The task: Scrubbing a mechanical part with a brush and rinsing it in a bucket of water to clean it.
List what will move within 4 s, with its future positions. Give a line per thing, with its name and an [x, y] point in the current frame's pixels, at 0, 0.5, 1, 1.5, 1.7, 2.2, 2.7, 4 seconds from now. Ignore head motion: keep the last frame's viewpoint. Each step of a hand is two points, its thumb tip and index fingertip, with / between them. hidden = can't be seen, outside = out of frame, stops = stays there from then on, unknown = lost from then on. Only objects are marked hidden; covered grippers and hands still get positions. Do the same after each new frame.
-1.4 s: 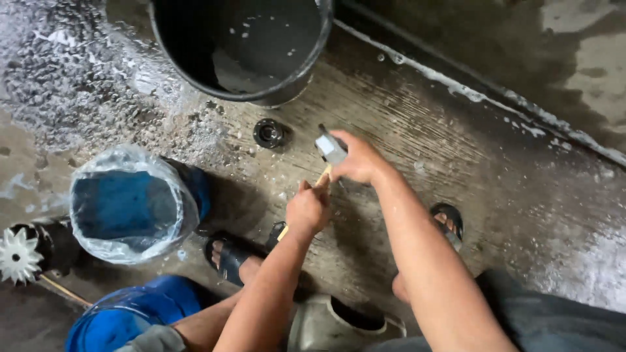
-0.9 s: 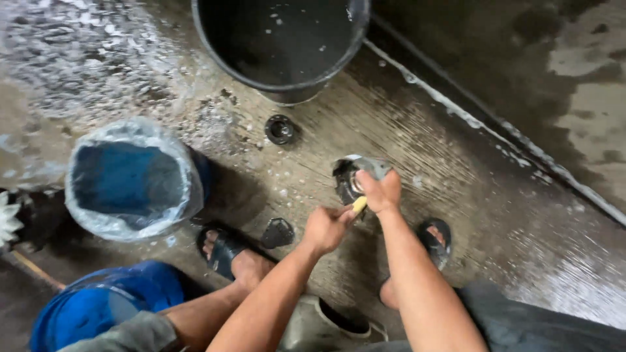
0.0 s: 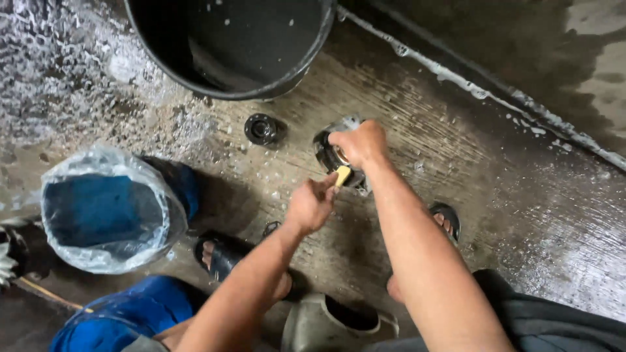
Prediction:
yellow-handled scrub brush: [325, 197] [289, 174] [274, 160] [272, 159] [325, 192] [334, 216] [332, 208] [285, 175]
left hand: [332, 190]/[335, 177] [312, 171]/[323, 158] [302, 155]/[316, 144] [302, 149]/[312, 138] [334, 189]/[334, 169] [343, 193]/[348, 195] [337, 205]/[336, 190] [315, 170]/[326, 161]
right hand: [329, 145]/[345, 145] [331, 141]/[347, 146] [324, 141]/[347, 138] [315, 135]/[336, 130] [317, 132]/[340, 126] [327, 148]/[347, 133] [326, 148]/[342, 138] [331, 149]/[345, 140]

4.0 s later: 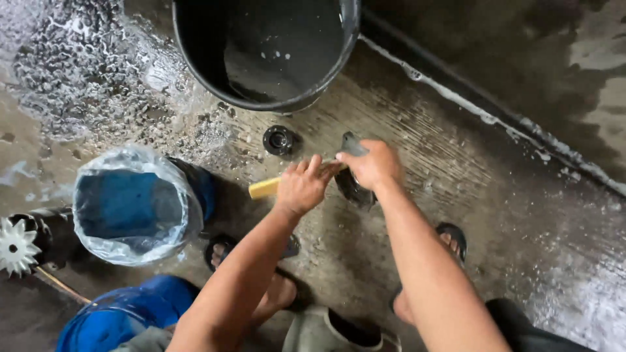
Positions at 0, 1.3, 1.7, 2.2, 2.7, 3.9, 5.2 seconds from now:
yellow-handled scrub brush: [295, 179] hidden [286, 156] [286, 156] [286, 156] [314, 182] [321, 177]
round gray metal housing: [356, 171] [363, 162] [373, 161] [383, 138] [373, 138] [374, 152] [381, 153]
left hand: [325, 174]/[336, 167] [376, 131]/[355, 140] [289, 41]/[284, 49] [369, 75]/[368, 94] [323, 35]/[330, 58] [324, 200]/[326, 178] [343, 182]/[342, 182]
right hand: [341, 156]/[355, 148] [358, 134]/[362, 139] [374, 137]/[389, 140] [385, 124]/[388, 122] [363, 130]/[378, 134] [372, 131]/[385, 149] [381, 128]/[386, 145]

